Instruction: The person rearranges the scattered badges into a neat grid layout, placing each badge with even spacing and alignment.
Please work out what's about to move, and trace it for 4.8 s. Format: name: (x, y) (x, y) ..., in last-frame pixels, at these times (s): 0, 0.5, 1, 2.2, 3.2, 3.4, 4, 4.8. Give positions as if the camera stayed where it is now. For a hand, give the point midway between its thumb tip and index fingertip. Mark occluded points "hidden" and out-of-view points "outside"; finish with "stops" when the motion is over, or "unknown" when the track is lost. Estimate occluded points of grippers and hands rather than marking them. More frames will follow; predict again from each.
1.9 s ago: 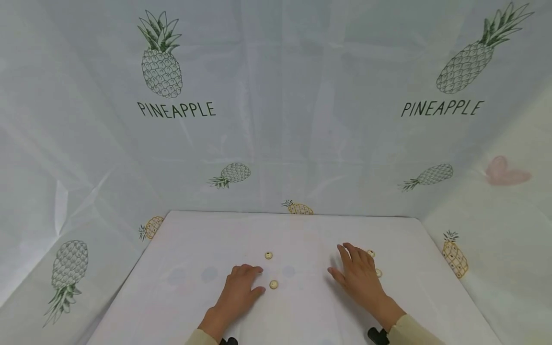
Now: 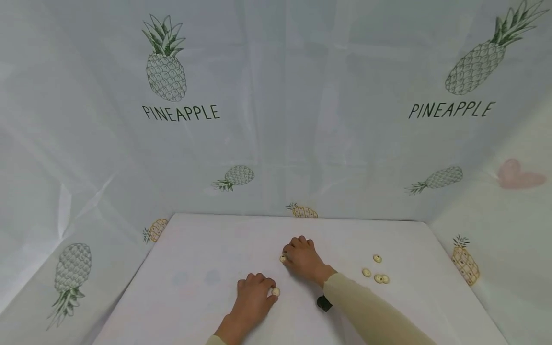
round cream badge: (283, 258) (283, 259) (284, 258) (323, 249) stops
right hand: (285, 261) (285, 263) (289, 261) (326, 253) (328, 251) (336, 246) (360, 276) (355, 286)

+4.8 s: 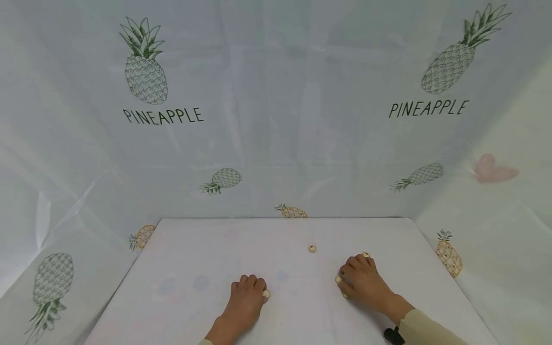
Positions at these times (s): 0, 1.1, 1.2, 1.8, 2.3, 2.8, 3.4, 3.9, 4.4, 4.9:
round cream badge: (338, 280) (338, 279) (338, 278) (333, 270) (328, 263) (322, 253) (306, 248) (296, 248) stops
right hand: (343, 284) (343, 283) (344, 283) (339, 275) (334, 268) (326, 257) (310, 252) (300, 252) stops

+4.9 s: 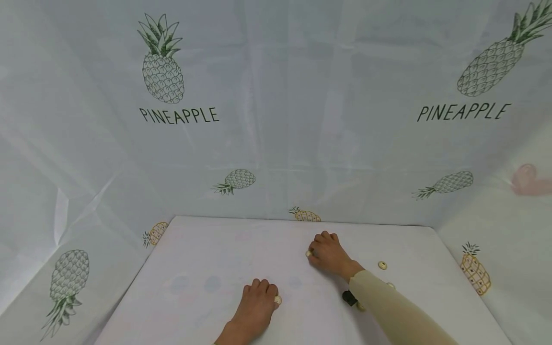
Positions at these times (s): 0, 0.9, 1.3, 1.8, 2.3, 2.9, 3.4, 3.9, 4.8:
round cream badge: (361, 308) (361, 308) (361, 308) (361, 308) (361, 304) (357, 301) (357, 301) (353, 296) (325, 262)
right hand: (312, 258) (330, 253) (345, 263) (364, 282) (369, 308) (362, 307) (362, 309) (359, 304) (331, 266)

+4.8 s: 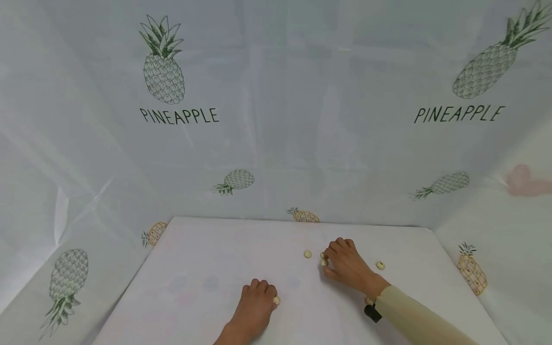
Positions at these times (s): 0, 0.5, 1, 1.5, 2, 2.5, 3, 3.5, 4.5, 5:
round cream badge: (323, 263) (311, 254) (295, 252) (287, 253) stops
right hand: (329, 266) (316, 258) (300, 255) (292, 256) (291, 256) (291, 255) (307, 255) (352, 267) (375, 305) (373, 305)

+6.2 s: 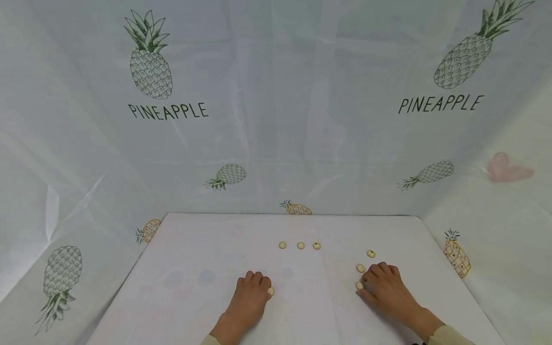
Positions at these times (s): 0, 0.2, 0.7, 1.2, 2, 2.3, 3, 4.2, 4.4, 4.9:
round cream badge: (359, 286) (359, 285) (359, 285) (358, 284) (357, 285) (352, 276) (325, 261) (320, 260) stops
right hand: (365, 292) (363, 292) (363, 292) (363, 293) (362, 292) (357, 281) (329, 266) (323, 266) stops

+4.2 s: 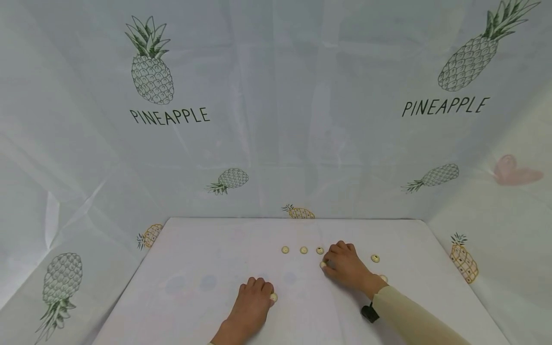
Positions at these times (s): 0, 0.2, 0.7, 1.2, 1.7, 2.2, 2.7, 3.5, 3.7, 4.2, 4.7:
round cream badge: (364, 272) (364, 272) (364, 272) (364, 272) (364, 272) (364, 272) (363, 273) (363, 273) (362, 273) (361, 273) (335, 265)
right hand: (327, 270) (327, 270) (327, 271) (334, 266) (366, 268) (373, 275) (369, 279) (368, 279) (368, 280) (366, 279) (340, 272)

